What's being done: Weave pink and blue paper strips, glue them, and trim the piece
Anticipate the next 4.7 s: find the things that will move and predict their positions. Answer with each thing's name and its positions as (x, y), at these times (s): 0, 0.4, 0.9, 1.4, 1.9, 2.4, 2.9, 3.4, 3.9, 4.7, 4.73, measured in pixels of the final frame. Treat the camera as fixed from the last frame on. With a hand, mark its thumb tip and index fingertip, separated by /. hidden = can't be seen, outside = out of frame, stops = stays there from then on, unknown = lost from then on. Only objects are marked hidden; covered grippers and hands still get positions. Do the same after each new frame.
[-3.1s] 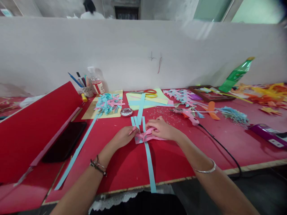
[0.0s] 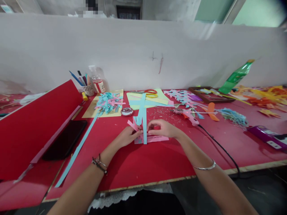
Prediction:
left hand: (142, 131)/(143, 135) (141, 130)/(142, 135) (141, 130)/(140, 136) (141, 131)/(141, 137) (144, 139)/(144, 134) (138, 137)/(140, 132) (139, 142)/(140, 135) stops
right hand: (148, 133)/(148, 132) (164, 119)/(163, 120) (150, 134)/(151, 131) (144, 137)/(142, 134) (145, 141)/(142, 135) (158, 122)/(152, 119) (154, 126)/(152, 127) (150, 145)/(148, 135) (148, 143)/(143, 135) stops

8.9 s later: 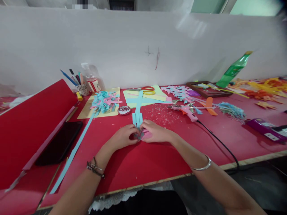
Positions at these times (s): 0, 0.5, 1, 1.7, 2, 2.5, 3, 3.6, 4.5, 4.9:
left hand: (139, 140)/(140, 138) (140, 140)/(141, 133) (139, 139)/(141, 135) (134, 131)/(139, 131) (134, 137)/(141, 132) (137, 139)/(142, 135) (139, 141)/(145, 138) (138, 141)/(140, 133) (138, 142)/(134, 139) (137, 141)/(135, 139)
right hand: (144, 140)/(142, 133) (144, 140)/(142, 131) (144, 138)/(142, 131) (148, 124)/(143, 127) (145, 127)/(142, 127) (147, 142)/(140, 128) (149, 141)/(143, 134) (147, 141)/(143, 133) (146, 142)/(141, 131) (145, 142)/(141, 131)

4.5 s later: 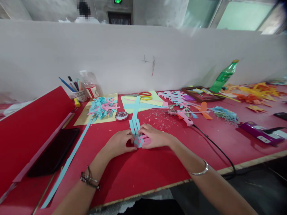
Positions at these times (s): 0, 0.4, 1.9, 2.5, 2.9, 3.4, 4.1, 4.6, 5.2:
left hand: (136, 148)/(132, 144) (135, 147)/(132, 145) (135, 147)/(139, 142) (136, 147)/(139, 146) (137, 147)/(141, 148) (140, 149)/(141, 146) stops
right hand: (144, 147)/(139, 137) (143, 148)/(139, 137) (146, 146)/(141, 139) (145, 146)/(141, 140) (146, 147)/(144, 144) (145, 146)/(146, 143) (145, 146)/(146, 143) (145, 146)/(143, 141) (145, 132)/(141, 136)

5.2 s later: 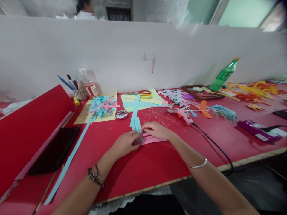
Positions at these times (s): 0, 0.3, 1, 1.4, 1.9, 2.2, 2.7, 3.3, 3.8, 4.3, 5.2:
left hand: (138, 144)/(141, 142) (139, 144)/(142, 141) (139, 143)/(143, 140) (140, 144)/(143, 134) (139, 144)/(141, 137) (140, 144)/(143, 137) (141, 146)/(142, 136) stops
right hand: (145, 130)/(141, 134) (145, 130)/(141, 132) (152, 132)/(156, 134) (153, 132)/(157, 132) (145, 145)/(138, 134) (146, 145)/(141, 136) (143, 138)/(141, 134) (144, 137)/(143, 135) (146, 135)/(144, 135) (143, 131)/(142, 133) (146, 136)/(144, 137)

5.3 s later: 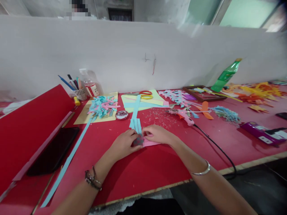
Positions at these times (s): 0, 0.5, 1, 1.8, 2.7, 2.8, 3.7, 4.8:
pink hot glue gun: (183, 115) (183, 115) (183, 115) (183, 115) (183, 115) (183, 115) (187, 107) (161, 136)
left hand: (142, 147)/(141, 139) (137, 144)/(142, 139) (136, 145)/(140, 143) (136, 145)/(140, 145) (142, 143)/(139, 145) (142, 141)/(138, 145) (137, 138)/(132, 147) (137, 139)/(132, 147)
right hand: (146, 137)/(144, 138) (144, 138)/(142, 136) (144, 148)/(143, 141) (148, 144)/(147, 144) (148, 132)/(149, 137) (147, 131)/(148, 135) (189, 114)/(189, 111) (167, 145)/(169, 135)

